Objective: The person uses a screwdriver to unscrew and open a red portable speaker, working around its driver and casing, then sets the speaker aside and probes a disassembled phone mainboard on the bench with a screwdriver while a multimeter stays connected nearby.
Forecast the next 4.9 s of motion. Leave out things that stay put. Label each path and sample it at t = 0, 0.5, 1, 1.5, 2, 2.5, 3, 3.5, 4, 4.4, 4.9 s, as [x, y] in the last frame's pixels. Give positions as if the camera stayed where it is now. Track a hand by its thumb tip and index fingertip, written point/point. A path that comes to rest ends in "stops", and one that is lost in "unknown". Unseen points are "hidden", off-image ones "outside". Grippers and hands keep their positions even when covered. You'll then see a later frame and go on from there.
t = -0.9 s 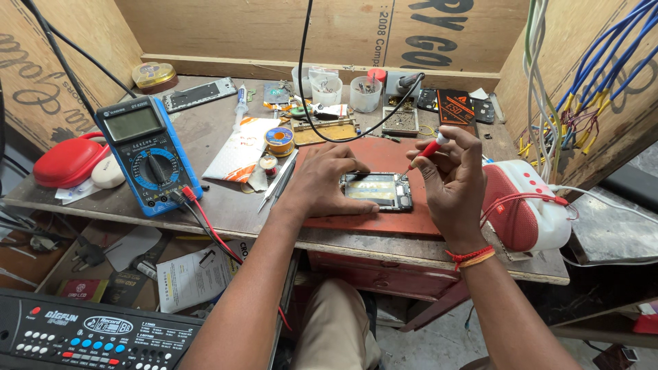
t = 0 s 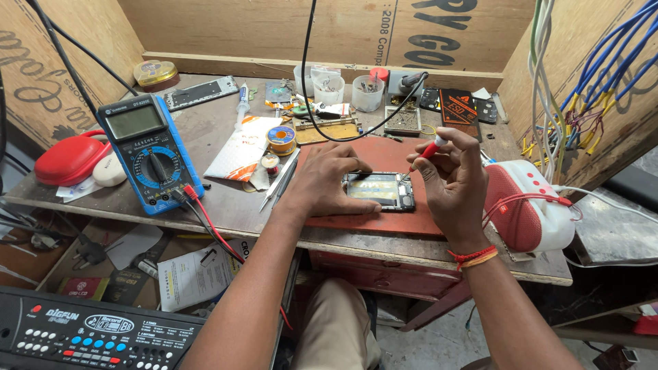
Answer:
red and white precision screwdriver: [429, 151] [423, 149] [418, 150] [419, 148] [411, 150] [408, 148] [410, 147] [412, 147] [415, 147] stops
right hand: [416, 159]/[438, 133] [414, 159]/[430, 127] [410, 162]/[423, 129] [400, 159]/[424, 123] [400, 163]/[416, 130] [390, 171]/[413, 129] [396, 165]/[412, 123] [403, 164]/[415, 123] [405, 160]/[420, 122] [409, 156]/[423, 119] [411, 153]/[422, 119]

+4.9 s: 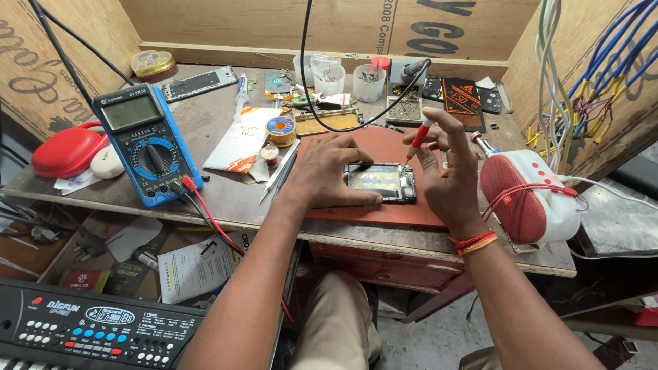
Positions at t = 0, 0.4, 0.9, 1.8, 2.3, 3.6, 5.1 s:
right hand: [413, 144]/[424, 108] [414, 146]/[426, 109] [405, 151]/[428, 111] [412, 147]/[432, 108] [413, 149]/[438, 108] [409, 152]/[429, 115] [417, 149]/[429, 114]

